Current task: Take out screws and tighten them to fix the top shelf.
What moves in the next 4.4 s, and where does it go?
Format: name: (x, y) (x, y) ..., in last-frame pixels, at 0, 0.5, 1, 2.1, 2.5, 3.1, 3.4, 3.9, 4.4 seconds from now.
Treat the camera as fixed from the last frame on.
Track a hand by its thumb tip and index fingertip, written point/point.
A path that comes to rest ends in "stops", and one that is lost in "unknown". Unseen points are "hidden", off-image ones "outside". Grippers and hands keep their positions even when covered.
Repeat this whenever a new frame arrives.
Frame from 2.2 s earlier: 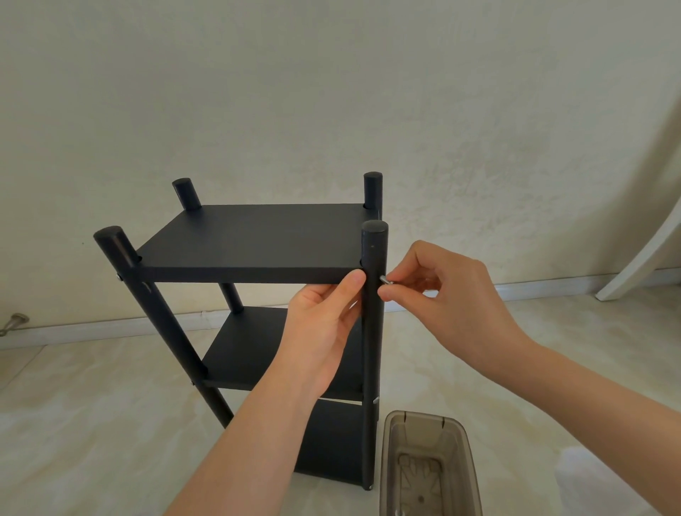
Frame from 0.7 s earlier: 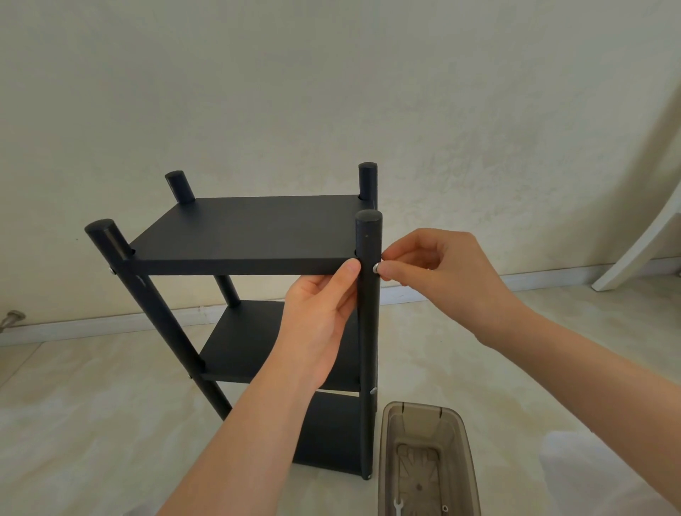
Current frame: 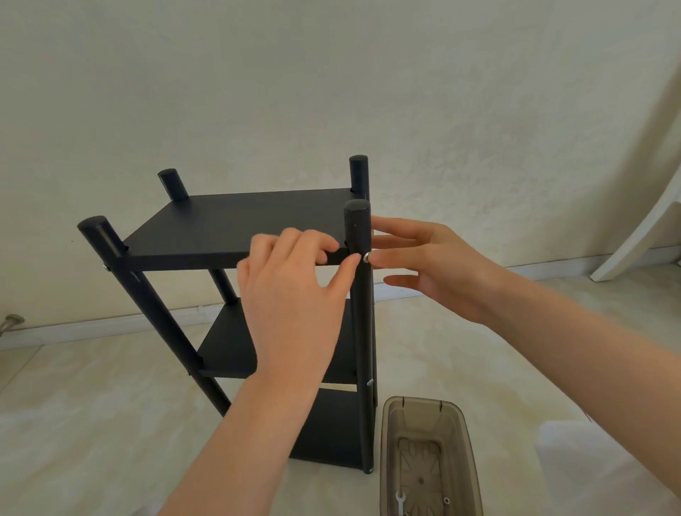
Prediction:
translucent gray plastic bin: (429, 463) (429, 463) (429, 463) (429, 463) (429, 463) (452, 450) (466, 453) stops
left hand: (352, 252)/(331, 248) (380, 251)/(352, 232) (371, 252)/(349, 231) (371, 245)/(349, 235) (372, 241)/(348, 239) (360, 255)/(341, 231) (374, 248)/(350, 240) (372, 246)/(350, 230) (372, 250)/(347, 232)
right hand: (367, 261)/(355, 221) (371, 263)/(354, 227) (384, 248)/(359, 228) (420, 478)/(418, 472) (441, 494)/(432, 478) (457, 469)/(448, 457) (472, 465)/(463, 459) (441, 415)/(436, 421) (391, 306)/(373, 319)

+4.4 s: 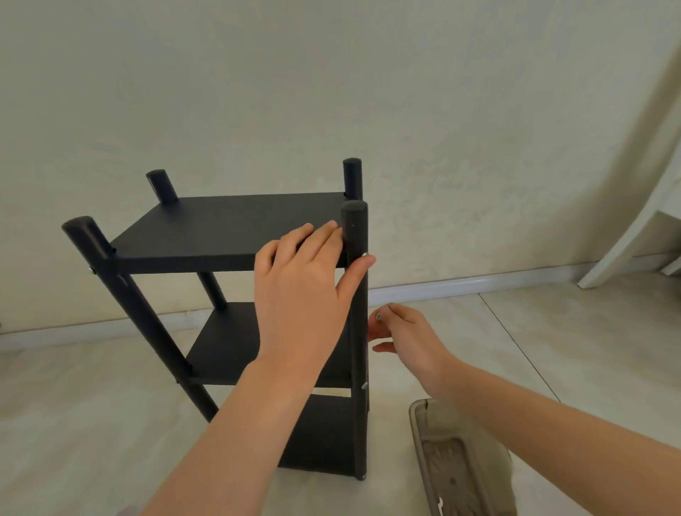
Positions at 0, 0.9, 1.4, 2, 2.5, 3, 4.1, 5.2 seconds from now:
black three-tier shelf rack: (247, 325) (238, 347) (187, 358) (150, 395) (141, 418) (190, 431) (293, 463) (291, 464)
silver screw: (366, 255) hidden hidden hidden hidden hidden outside outside
left hand: (365, 255)/(339, 236) (236, 247)/(234, 222) (144, 255)/(149, 225) (0, 257)/outside outside outside/(2, 342) outside outside
right hand: (383, 311)/(364, 325) (276, 306)/(273, 321) (212, 328)/(221, 333) (182, 301)/(177, 328) (162, 311)/(156, 342) (185, 313)/(189, 344) (231, 423)/(244, 449) (163, 435)/(175, 456)

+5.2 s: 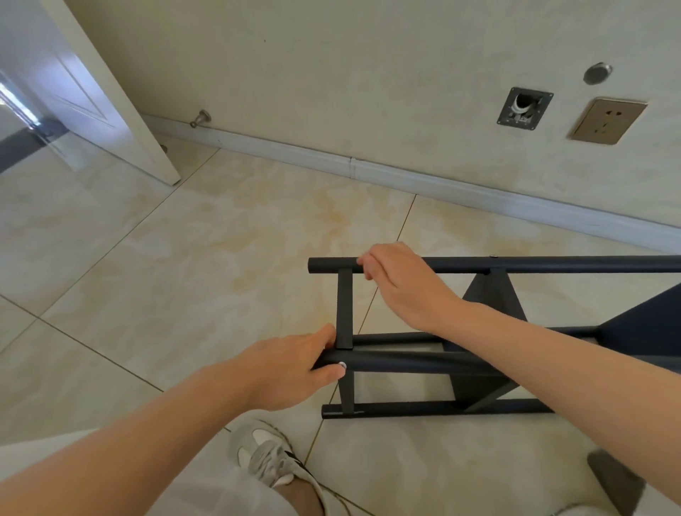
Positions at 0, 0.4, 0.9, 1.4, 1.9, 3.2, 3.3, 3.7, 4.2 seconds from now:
silver screw: (343, 366) (342, 374) (340, 387) (339, 400) stops
left hand: (348, 361)/(335, 361) (349, 371)/(333, 365) (346, 393)/(323, 371) (350, 403)/(340, 346) (348, 397)/(356, 326) (349, 401)/(357, 329) (349, 400)/(357, 329) (347, 401)/(355, 330) (348, 402)/(353, 334)
right hand: (366, 257)/(367, 281) (336, 248)/(341, 273) (333, 261)/(343, 284) (330, 269)/(339, 285) (339, 292)/(343, 293) (341, 370)/(333, 371) (341, 370)/(333, 371) (341, 370)/(335, 376) (339, 373)/(332, 383)

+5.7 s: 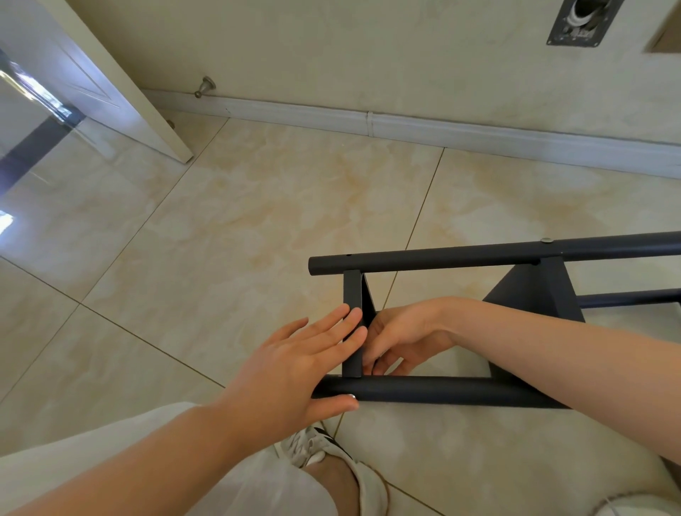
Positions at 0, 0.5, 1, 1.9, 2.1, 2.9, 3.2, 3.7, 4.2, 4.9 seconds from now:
left hand: (356, 405)/(361, 330) (356, 406)/(361, 331) (357, 404)/(361, 332) (359, 404)/(364, 331) (357, 402)/(362, 330) (356, 404)/(361, 332) (357, 405)/(361, 333) (359, 405)/(363, 332) (366, 396)/(371, 318) (365, 383)/(373, 316)

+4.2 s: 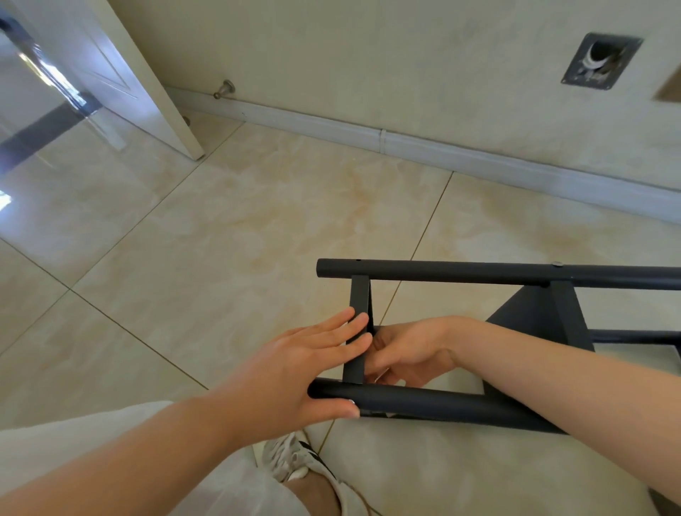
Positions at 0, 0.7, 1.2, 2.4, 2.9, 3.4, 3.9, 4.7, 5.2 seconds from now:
black three-tier shelf rack: (535, 349) (535, 349) (533, 364) (534, 289) (478, 217) (406, 194) (467, 188) (528, 175) (610, 175)
silver screw: (352, 402) hidden hidden (378, 185) (379, 12) outside outside outside outside
left hand: (364, 409)/(375, 327) (363, 394)/(377, 325) (360, 372)/(342, 361) (432, 153)/(395, 159) outside outside unknown
right hand: (354, 376)/(345, 384) (360, 373)/(355, 384) (447, 400)/(428, 379) (522, 233)/(476, 204) (551, 66)/outside (540, 50)/outside outside outside outside

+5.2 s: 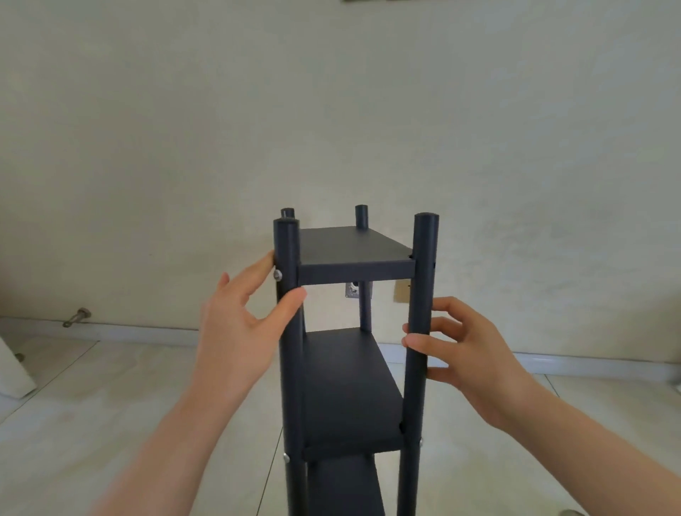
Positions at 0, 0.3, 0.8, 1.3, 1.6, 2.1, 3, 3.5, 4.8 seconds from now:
black three-tier shelf rack: (349, 378) (333, 383) (325, 387) (330, 391) stops
silver screw: (278, 275) (247, 280) (232, 304) (218, 327) stops
left hand: (302, 285)/(281, 240) (267, 301)/(256, 256) (253, 336)/(239, 308) (240, 341)/(216, 373) (308, 379)/(312, 370) (343, 356)/(354, 354) (395, 364)/(412, 365) (404, 368)/(415, 366) (395, 365)/(414, 373)
right hand: (404, 335)/(412, 310) (385, 368)/(392, 342) (374, 408)/(378, 378) (388, 358)/(386, 353) (369, 328)/(353, 300) (369, 324)/(343, 307) (492, 467)/(484, 465) outside outside

